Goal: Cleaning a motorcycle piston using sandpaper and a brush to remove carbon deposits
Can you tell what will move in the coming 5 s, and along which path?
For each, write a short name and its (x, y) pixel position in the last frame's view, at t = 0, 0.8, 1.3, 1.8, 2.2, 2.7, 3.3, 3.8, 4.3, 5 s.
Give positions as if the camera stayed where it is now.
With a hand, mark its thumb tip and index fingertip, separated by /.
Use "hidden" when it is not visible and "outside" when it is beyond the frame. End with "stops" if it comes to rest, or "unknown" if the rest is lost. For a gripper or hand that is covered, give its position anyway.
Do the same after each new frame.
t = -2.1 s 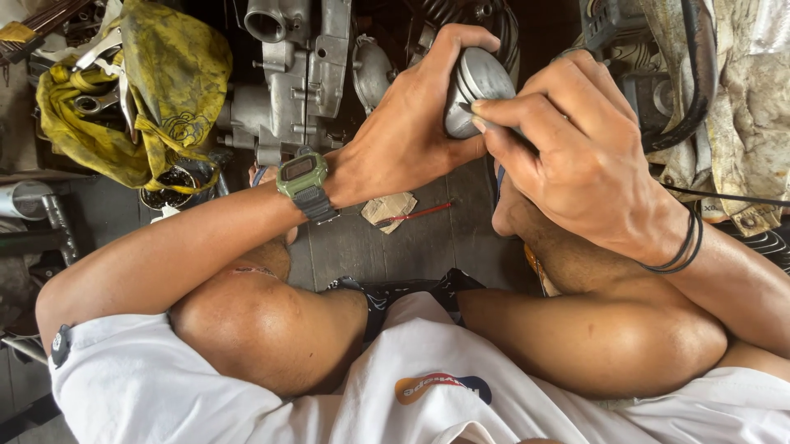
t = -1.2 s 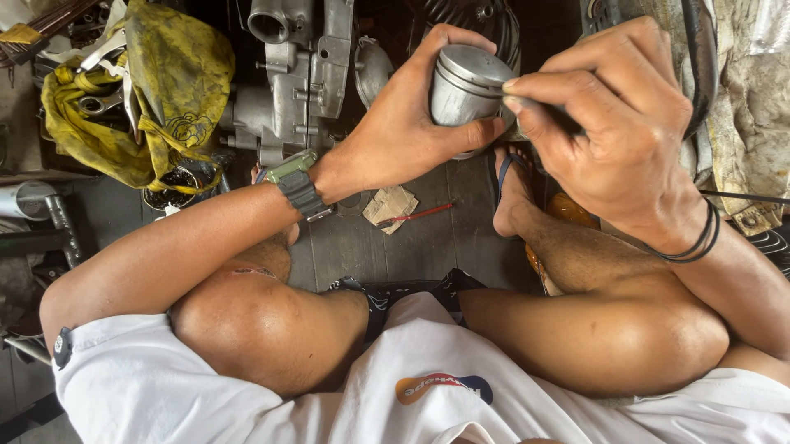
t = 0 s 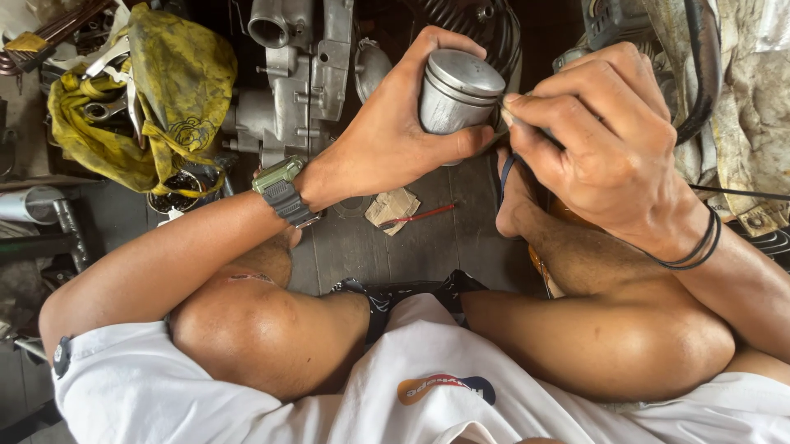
silver metal piston: (459, 96) (459, 119) (453, 119) (449, 114) (455, 126) (460, 119) (446, 119) (460, 112) (458, 122) (447, 125)
small thin metal scraper: (504, 109) (503, 113) (491, 119) (526, 113) (487, 120) (528, 115) (520, 117) (527, 117) hidden hidden
left hand: (481, 139)/(479, 59) (482, 149)/(490, 92) (479, 156)/(490, 102) (470, 149)/(470, 96) (475, 156)/(472, 103) (474, 130)/(487, 98) (468, 141)/(464, 97) (476, 135)/(491, 83) (480, 164)/(479, 103) (462, 162)/(476, 115)
right hand: (513, 103)/(515, 108) (513, 102)/(517, 106) (495, 113)/(502, 112) (504, 94)/(514, 99) (490, 112)/(494, 114) (502, 97)/(512, 97) (488, 100)/(502, 99) (495, 96)/(504, 99) (484, 116)/(482, 118) (481, 114)/(486, 119)

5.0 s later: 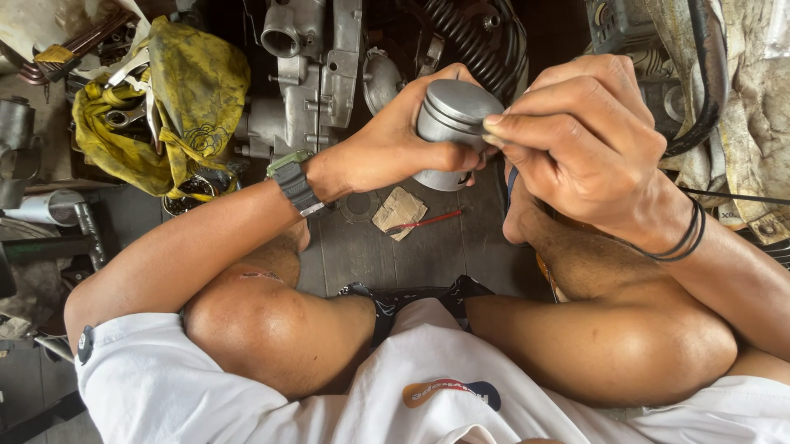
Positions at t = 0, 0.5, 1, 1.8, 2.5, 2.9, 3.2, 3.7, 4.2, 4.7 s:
silver metal piston: (453, 130) (453, 131) (450, 137) (423, 121) (443, 130) (452, 133) (447, 135) (440, 134) (409, 119) (423, 146)
worn tan sandpaper sheet: (399, 213) (399, 213) (399, 213) (399, 213) (400, 195) (416, 201) (418, 204) (425, 173) (460, 128) (503, 147)
left hand: (468, 165)/(482, 120) (455, 159)/(466, 111) (453, 155)/(473, 122) (418, 114)/(432, 116) unknown
right hand: (487, 118)/(491, 123) (487, 122)/(492, 125) (480, 123)/(486, 128) (463, 217)/(446, 181) (421, 196)/(405, 167) (434, 196)/(430, 172) (438, 200)/(434, 182) (447, 171)/(446, 159) (493, 132)/(488, 108) (517, 111)/(515, 108)

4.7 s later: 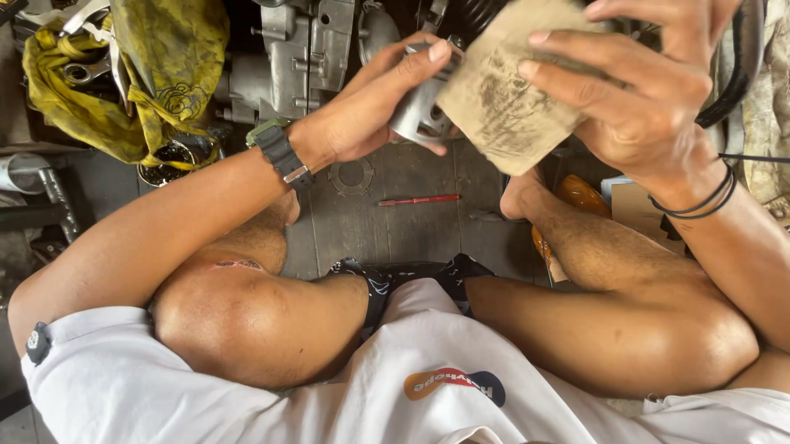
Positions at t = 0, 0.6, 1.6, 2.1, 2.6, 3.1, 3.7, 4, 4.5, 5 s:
silver metal piston: (423, 101) (416, 79) (420, 101) (428, 97) (409, 79) (427, 75) (432, 93) (424, 89) (434, 78) (458, 72)
worn tan sandpaper sheet: (518, 86) (497, 65) (508, 108) (505, 113) (508, 72) (529, 65) (532, 68) (515, 65) (517, 88) (490, 87)
left hand: (438, 54)/(462, 61) (454, 88)/(460, 42) (451, 119)/(472, 81) (454, 129)/(470, 78) (443, 96)/(462, 48) (467, 88)/(481, 37) (461, 89)/(483, 48) (456, 81)/(475, 40) (477, 133)/(471, 38) (481, 132)/(471, 29)
right hand: (525, 64)/(523, 61) (605, 128)/outside (555, 104)/(540, 42) (527, 117)/(515, 97) (708, 108)/outside (542, 98)/(531, 62) (533, 53)/(550, 91) (523, 75)/(506, 44) (516, 100)/(540, 40) (481, 108)/(500, 21)

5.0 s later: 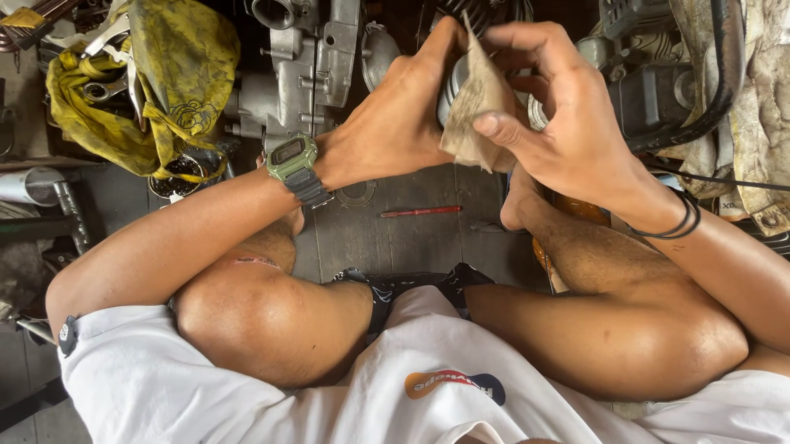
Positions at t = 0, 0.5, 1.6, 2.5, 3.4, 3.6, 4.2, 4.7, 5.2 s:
silver metal piston: (453, 89) (470, 74) (446, 94) (468, 34) (489, 30) (493, 30) (478, 49) (482, 100) (481, 109)
worn tan sandpaper sheet: (479, 109) (500, 75) (471, 90) (490, 56) (514, 58) (511, 56) (508, 65) (520, 99) (518, 96)
left hand: (476, 145)/(464, 50) (473, 127)/(469, 8) (436, 104)/(436, 41) outside outside (444, 16)/outside outside/(502, 23) (515, 152)/(513, 72) (516, 123)/(520, 90)
right hand: (475, 123)/(491, 42) (499, 67)/(496, 36) (466, 47)/(473, 58) (508, 45)/(484, 39) (473, 83)/(485, 12) (470, 93)/(494, 7) (470, 61)/outside (451, 105)/(487, 63) (458, 114)/(494, 64)

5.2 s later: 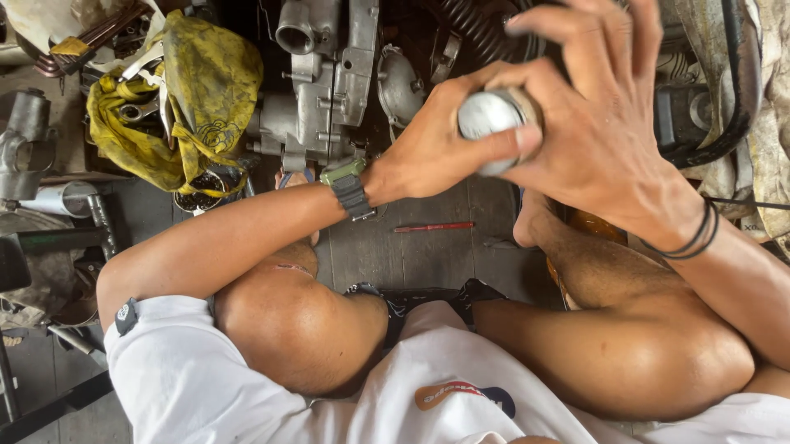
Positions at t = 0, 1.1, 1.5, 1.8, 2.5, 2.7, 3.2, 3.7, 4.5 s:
silver metal piston: (494, 126) (492, 126) (486, 122) (485, 93) (476, 98) (491, 111) (534, 61) (506, 57) (537, 98)
worn tan sandpaper sheet: (528, 113) (517, 114) (513, 118) (507, 92) (510, 100) (525, 109) (562, 57) (540, 55) (551, 159)
left hand: (527, 138)/(530, 108) (520, 177)/(527, 62) (516, 161)/(518, 80) (470, 53)/(479, 97) (488, 67)/(502, 92) (513, 97)/(512, 98) (543, 105)/(521, 17) (529, 102)/(516, 6) (486, 90)/(504, 30)
right hand: (472, 130)/(506, 85) (466, 130)/(486, 82) (474, 107)/(494, 77) (455, 100)/(506, 24) (484, 130)/(501, 45) (485, 111)/(491, 65) (543, 30)/outside (515, 82)/outside (514, 165)/(490, 102)

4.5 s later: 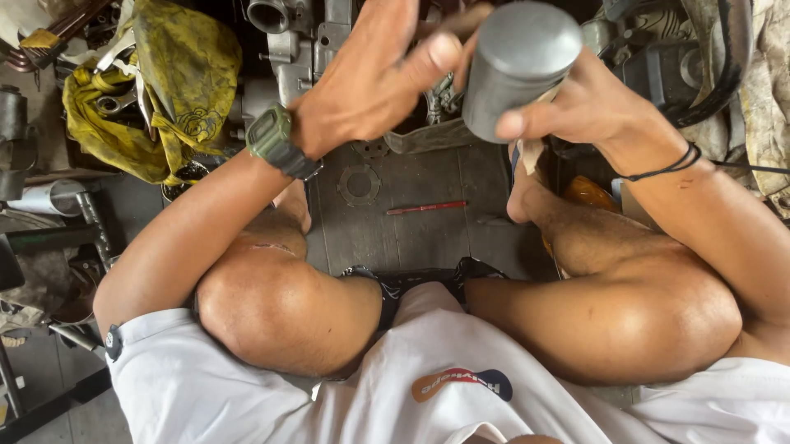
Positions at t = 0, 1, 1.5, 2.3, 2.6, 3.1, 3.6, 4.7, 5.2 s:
silver metal piston: (518, 70) (502, 150) (484, 119) (484, 142) (480, 135) (483, 111) (488, 185) (459, 120) (464, 124)
worn tan sandpaper sheet: (536, 136) (452, 205) (458, 113) (445, 148) (453, 145) (467, 121) (464, 185) (436, 135) (447, 135)
left hand: (458, 64)/outside (423, 148)/(501, 132) (479, 177)/(486, 134) (471, 107)/(467, 128) (476, 189)/(479, 160) (473, 154)/(472, 96) (466, 247)/(460, 232) (458, 179)/(465, 160) (462, 181)/(455, 180)
right hand: (497, 144)/(471, 77) (524, 217)/(450, 140) (538, 103)/(517, 53) (491, 116)/(507, 84) (485, 134)/(498, 84) (484, 79)/(501, 59) (488, 208)/(489, 143) (463, 130)/(470, 80) (461, 113)/(487, 89)

